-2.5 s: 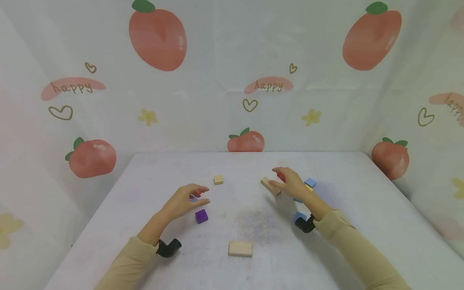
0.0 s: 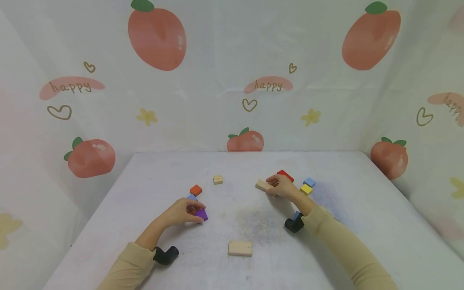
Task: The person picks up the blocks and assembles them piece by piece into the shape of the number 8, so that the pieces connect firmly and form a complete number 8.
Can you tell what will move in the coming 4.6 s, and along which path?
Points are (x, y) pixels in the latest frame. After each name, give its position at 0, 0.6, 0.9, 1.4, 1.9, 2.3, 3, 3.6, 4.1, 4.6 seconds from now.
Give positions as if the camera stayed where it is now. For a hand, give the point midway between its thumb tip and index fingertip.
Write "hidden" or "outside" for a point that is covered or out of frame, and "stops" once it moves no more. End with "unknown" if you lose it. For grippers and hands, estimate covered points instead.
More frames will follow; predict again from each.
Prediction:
long natural wood block: (266, 188) (257, 193) (255, 196) stops
purple square block: (201, 215) (201, 215) (201, 215) (201, 215) (201, 215) (201, 215) (203, 211) (216, 200) (226, 194) (230, 192)
left hand: (201, 217) (201, 217) (201, 217) (201, 218) (201, 217) (201, 218) (202, 213) (215, 203) (225, 196) (230, 193)
right hand: (265, 187) (256, 192) (254, 195) (253, 197) (252, 198) (255, 197) stops

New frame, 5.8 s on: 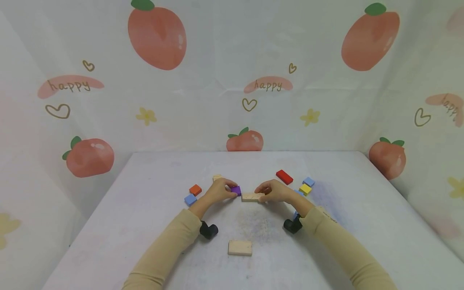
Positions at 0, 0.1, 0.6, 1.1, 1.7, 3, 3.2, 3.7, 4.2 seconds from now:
left hand: (236, 192) (236, 192) (236, 191) (236, 191) (236, 191) (223, 184) (211, 183) (192, 192) (188, 201)

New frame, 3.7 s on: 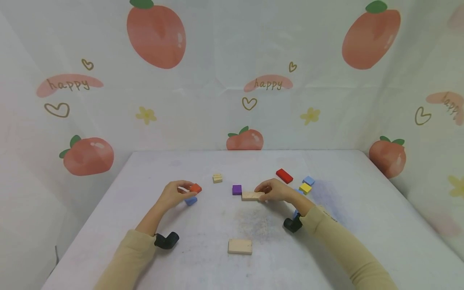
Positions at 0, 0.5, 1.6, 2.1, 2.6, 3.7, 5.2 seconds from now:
light blue square block: (191, 201) (191, 198) (203, 198) (217, 199) (231, 203) (238, 204) (238, 204)
left hand: (192, 191) (188, 200) (199, 200) (213, 202) (227, 205) (235, 205) (233, 206)

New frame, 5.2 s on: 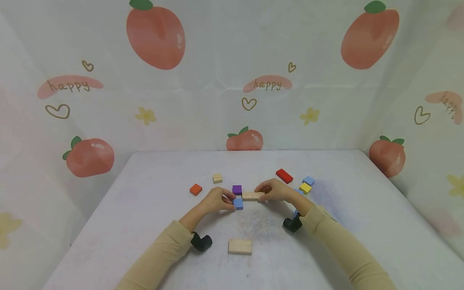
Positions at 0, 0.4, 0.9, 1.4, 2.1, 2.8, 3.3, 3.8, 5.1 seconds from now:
light blue square block: (299, 193) (299, 193) (299, 193) (299, 193) (297, 194) (293, 191) (277, 187) (270, 187) (267, 188)

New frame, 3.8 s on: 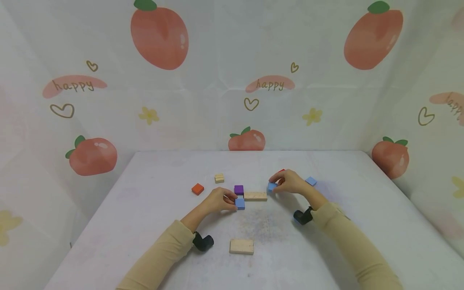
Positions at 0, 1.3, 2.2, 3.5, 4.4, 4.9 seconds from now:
right hand: (270, 188) (267, 189) (269, 191) (276, 190) (297, 212) (298, 219)

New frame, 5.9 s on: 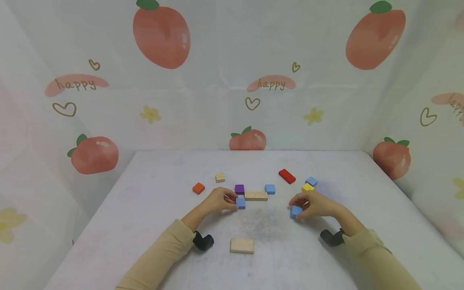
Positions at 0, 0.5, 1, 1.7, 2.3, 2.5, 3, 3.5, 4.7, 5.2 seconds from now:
light blue square block: (297, 212) (283, 205) (277, 204) (273, 204) stops
right hand: (292, 214) (279, 207) (273, 205) (270, 206) (272, 206) (271, 206) (271, 206) (271, 206) (271, 205) (276, 202)

